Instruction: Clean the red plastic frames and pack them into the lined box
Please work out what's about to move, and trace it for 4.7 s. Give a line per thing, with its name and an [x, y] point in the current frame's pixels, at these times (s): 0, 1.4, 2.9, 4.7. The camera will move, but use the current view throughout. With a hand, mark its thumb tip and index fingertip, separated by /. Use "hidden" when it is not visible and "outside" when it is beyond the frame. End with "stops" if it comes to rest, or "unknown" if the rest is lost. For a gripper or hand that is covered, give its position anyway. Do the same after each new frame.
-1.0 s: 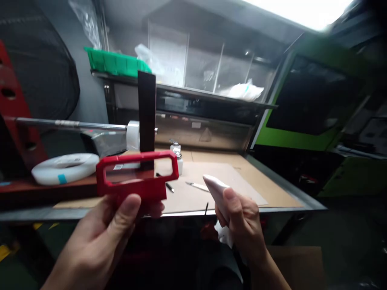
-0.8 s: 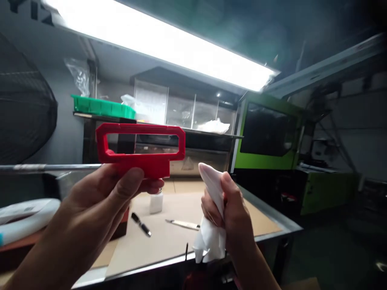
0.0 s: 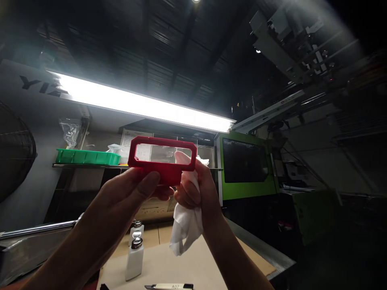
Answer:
red plastic frame: [162, 160] [146, 161] [145, 164] [135, 189]
white wiping cloth: [186, 211] [193, 197] [180, 167] [170, 212]
left hand: [163, 172]/[168, 178] [150, 172]/[153, 177] [145, 176]/[150, 176] [127, 208]/[133, 202]
right hand: [193, 158]/[198, 191] [207, 163]/[190, 159] [180, 175]/[166, 164] [160, 225]/[171, 237]

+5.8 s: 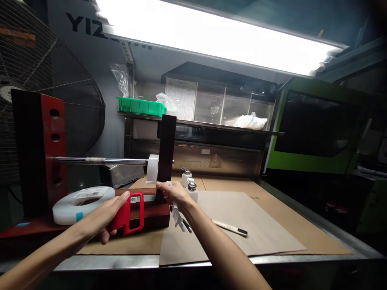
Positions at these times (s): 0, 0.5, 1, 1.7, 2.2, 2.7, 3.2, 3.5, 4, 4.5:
red plastic frame: [130, 213] [137, 206] [146, 205] stops
white wiping cloth: [177, 211] [170, 222] [175, 245] [177, 247] [178, 250] [164, 241] [208, 236] hidden hidden hidden
cream-handled utility knife: [229, 227] [229, 227] [229, 227] [229, 227] [229, 227] [229, 227] [229, 227] [229, 227] [223, 214] [171, 185]
left hand: [134, 196]/[136, 199] [144, 188]/[144, 197] [158, 193]/[148, 198] [158, 197]/[149, 198] [158, 197]/[149, 198] [158, 196]/[148, 201] [158, 198]/[151, 198] [158, 197]/[149, 200] [155, 189]/[145, 201] [152, 188]/[148, 199]
right hand: [156, 184]/[163, 190] [152, 194]/[155, 198] [151, 217]/[158, 220] [154, 220]/[158, 223] [154, 219]/[159, 224] [165, 234]/[148, 211] [183, 207]/[185, 214] [187, 213]/[192, 213] [220, 212]/[223, 217] [175, 186]/[176, 188]

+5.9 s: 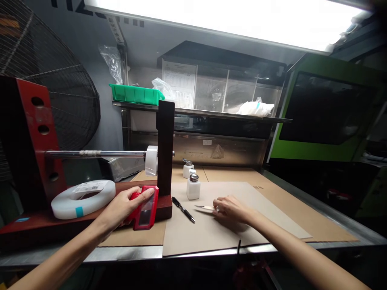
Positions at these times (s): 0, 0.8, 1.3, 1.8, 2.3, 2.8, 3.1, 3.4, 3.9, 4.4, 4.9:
red plastic frame: [145, 208] [155, 216] [141, 199] [136, 193] [140, 193] [147, 194] stops
white wiping cloth: hidden [197, 220] [161, 207] [174, 204] [167, 208] [175, 237] [177, 238] [179, 239] [180, 240] [185, 230] [189, 232]
left hand: [157, 187]/[147, 201] [148, 203]/[142, 216] [138, 185]/[137, 187] [128, 182]/[129, 180] [132, 185]/[133, 182] [147, 179]/[141, 183] [153, 182]/[142, 182] [153, 183]/[142, 182] [154, 185]/[142, 182] [154, 185]/[140, 182] [141, 180]/[139, 184]
right hand: [216, 210]/[218, 211] [163, 205]/[166, 209] [146, 211]/[147, 212] [154, 175]/[158, 184] [154, 181]/[159, 182] [151, 208]/[157, 208] [153, 209]/[160, 209] [154, 210]/[159, 210] [155, 210]/[159, 211] [158, 208]/[153, 198] [155, 218]/[147, 213]

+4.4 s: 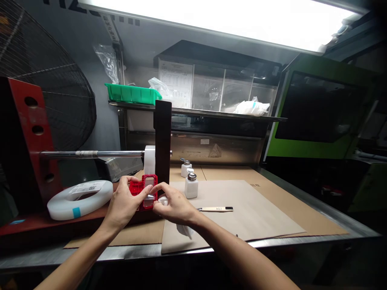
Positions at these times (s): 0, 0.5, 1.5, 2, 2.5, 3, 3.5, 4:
red plastic frame: [147, 192] [145, 193] [145, 192] [144, 195] [140, 196] [138, 198] [137, 202] [133, 224]
cream-handled utility knife: [214, 209] [214, 209] [214, 209] [211, 198] [164, 177] [160, 178] [165, 182] [209, 208]
left hand: [152, 184]/[138, 181] [139, 179]/[137, 184] [138, 178]/[138, 186] [151, 180]/[139, 187] [148, 182]/[136, 189] [146, 183]/[136, 190] [146, 186]/[133, 194] [145, 200]/[131, 213]
right hand: [155, 206]/[151, 197] [153, 217]/[145, 212] [201, 198]/[205, 199] [211, 202]/[211, 201] [169, 179]/[170, 179] [169, 181]/[169, 180] [174, 183]/[175, 185] [214, 211]/[215, 210]

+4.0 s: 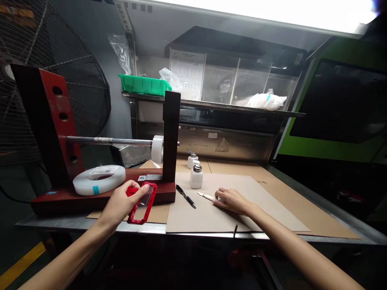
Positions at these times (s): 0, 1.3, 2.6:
red plastic frame: [142, 203] outside outside
cream-handled utility knife: [212, 198] [218, 210] [218, 210]
left hand: [153, 184]/[140, 195] outside outside
right hand: [216, 201]/[218, 201] outside outside

